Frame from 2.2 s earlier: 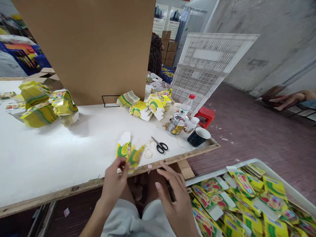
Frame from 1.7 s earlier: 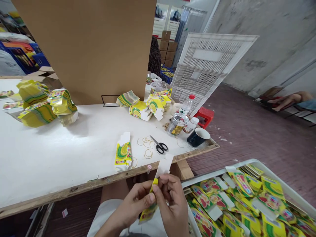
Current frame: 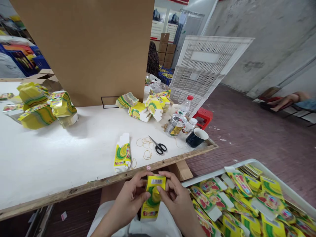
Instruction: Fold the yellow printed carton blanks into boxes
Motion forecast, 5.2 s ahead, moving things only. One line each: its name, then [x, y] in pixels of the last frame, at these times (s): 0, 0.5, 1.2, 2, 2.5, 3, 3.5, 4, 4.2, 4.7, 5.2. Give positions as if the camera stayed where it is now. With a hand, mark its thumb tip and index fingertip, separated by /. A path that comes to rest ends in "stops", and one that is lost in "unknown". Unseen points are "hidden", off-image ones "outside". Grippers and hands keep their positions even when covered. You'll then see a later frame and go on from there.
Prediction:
yellow printed carton: [153, 196] [154, 197] [210, 188] [204, 190] stops
yellow printed carton: [122, 151] [122, 151] [122, 151] [124, 149] [154, 177] [165, 199] [156, 190] [157, 201] [157, 204] [154, 198] [153, 198]
left hand: [152, 191]/[153, 175] [155, 193]/[154, 174] [132, 160]/[125, 148] [121, 156]/[117, 154] [141, 177]/[142, 178] [160, 199]/[167, 188] [154, 184]/[154, 175] [152, 198]/[154, 180] [154, 202]/[154, 182] [151, 192]/[153, 174] [152, 191]/[153, 172]
right hand: [158, 184]/[157, 174] [156, 186]/[160, 175] [196, 181]/[198, 175] [166, 179]/[165, 178] [156, 188]/[156, 169] [161, 189]/[161, 186] [161, 181]/[161, 181] [163, 186]/[157, 188] [163, 186]/[159, 192] [159, 187]/[156, 174] [152, 187]/[156, 175]

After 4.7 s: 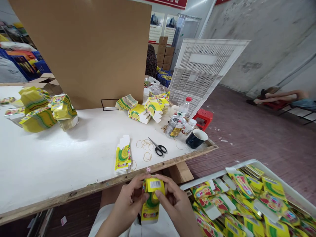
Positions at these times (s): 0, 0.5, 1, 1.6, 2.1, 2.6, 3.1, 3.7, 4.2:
yellow printed carton: [152, 199] [152, 200] [155, 202] [217, 212] stops
yellow printed carton: [123, 155] [123, 155] [123, 155] [124, 153] [133, 162] [158, 196] [152, 194] [154, 195] [157, 206]
left hand: [150, 194]/[153, 176] [151, 193]/[152, 174] [155, 197]/[154, 178] [122, 158]/[115, 151] [127, 161]/[127, 160] [159, 198]/[165, 195] [150, 182]/[155, 179] [151, 195]/[150, 171] [156, 208]/[152, 172]
right hand: [158, 189]/[155, 176] [152, 189]/[156, 177] [161, 184]/[157, 178] [178, 183]/[178, 178] [161, 187]/[158, 174] [158, 189]/[160, 185] [156, 188]/[155, 180] [164, 190]/[162, 175] [165, 188]/[162, 199]

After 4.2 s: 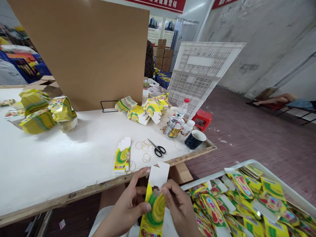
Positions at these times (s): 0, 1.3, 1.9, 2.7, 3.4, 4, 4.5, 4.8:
yellow printed carton: [155, 205] [149, 202] [200, 191] stops
yellow printed carton: [122, 157] [122, 157] [123, 155] [158, 181] [154, 196] [154, 203] [154, 206] [151, 199]
left hand: [154, 207]/[151, 172] [152, 195]/[151, 178] [125, 161]/[116, 153] [150, 191]/[153, 189] [153, 186]/[160, 181] [152, 197]/[153, 179] [154, 199]/[155, 176] [151, 194]/[154, 177]
right hand: [163, 188]/[161, 199] [157, 188]/[155, 178] [178, 187]/[176, 185] [161, 188]/[164, 171] [164, 187]/[170, 175] [165, 188]/[161, 184] [169, 186]/[163, 179] [158, 187]/[157, 176]

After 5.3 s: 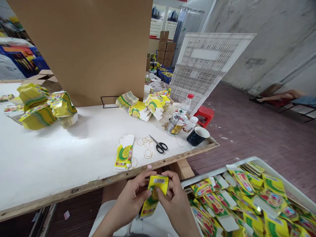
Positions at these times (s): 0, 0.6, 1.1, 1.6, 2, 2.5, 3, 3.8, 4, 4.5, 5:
yellow printed carton: [154, 195] [218, 178] [232, 198] stops
yellow printed carton: [124, 153] [124, 151] [124, 150] [161, 184] [156, 191] [156, 187] [159, 204] [156, 202] [158, 197] [155, 196] hidden
left hand: [154, 191]/[156, 173] [127, 154]/[120, 145] [119, 153]/[116, 148] [157, 193]/[160, 186] [157, 187]/[163, 184] [152, 188]/[150, 168] [158, 205]/[157, 181] [158, 199]/[156, 175] [158, 190]/[157, 171] [158, 192]/[156, 172] [125, 157]/[113, 148]
right hand: [158, 186]/[161, 174] [192, 187]/[195, 182] [167, 183]/[165, 184] [159, 186]/[161, 179] [164, 187]/[170, 175] [165, 185]/[165, 171] [167, 186]/[161, 183] [158, 189]/[160, 177] [162, 188]/[164, 172] [162, 185]/[160, 174] [186, 200]/[186, 192]

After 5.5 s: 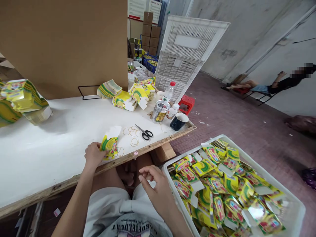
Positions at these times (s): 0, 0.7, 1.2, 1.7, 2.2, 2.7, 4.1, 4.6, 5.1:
yellow printed carton: [110, 143] [141, 178] [136, 174] [140, 186] [139, 179] [141, 181] hidden hidden hidden
yellow printed carton: hidden [108, 146] [108, 146] [108, 146] [108, 146] [108, 146] [114, 141] [136, 153] [141, 162]
left hand: [107, 148]/[101, 145] [138, 179]/[142, 176] [137, 166]/[142, 163] [142, 185]/[142, 166] [141, 176]/[141, 162] [143, 176]/[142, 160] [114, 146]/[106, 143] [131, 159]/[133, 155] [138, 167]/[142, 161]
right hand: [142, 176]/[139, 174] [144, 172]/[145, 167] [145, 168]/[144, 175] [152, 170]/[147, 173] [155, 169]/[147, 165] [144, 173]/[147, 163] [145, 173]/[144, 172] [140, 166]/[137, 152] [142, 167]/[141, 160]

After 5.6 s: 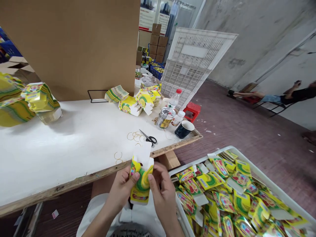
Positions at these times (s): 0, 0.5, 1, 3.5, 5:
yellow printed carton: [142, 177] [148, 187] [145, 183] hidden hidden
bundle of yellow carton blanks: [116, 94] [116, 94] [116, 94] [100, 102] [124, 141]
left hand: [144, 172]/[147, 170] [145, 184]/[145, 169] [142, 179]/[145, 166] [102, 108]/[88, 101] [116, 139]/[119, 136]
right hand: [152, 175]/[153, 166] [157, 177]/[154, 170] [159, 178]/[152, 174] [153, 149]/[151, 149] [146, 138]/[144, 144]

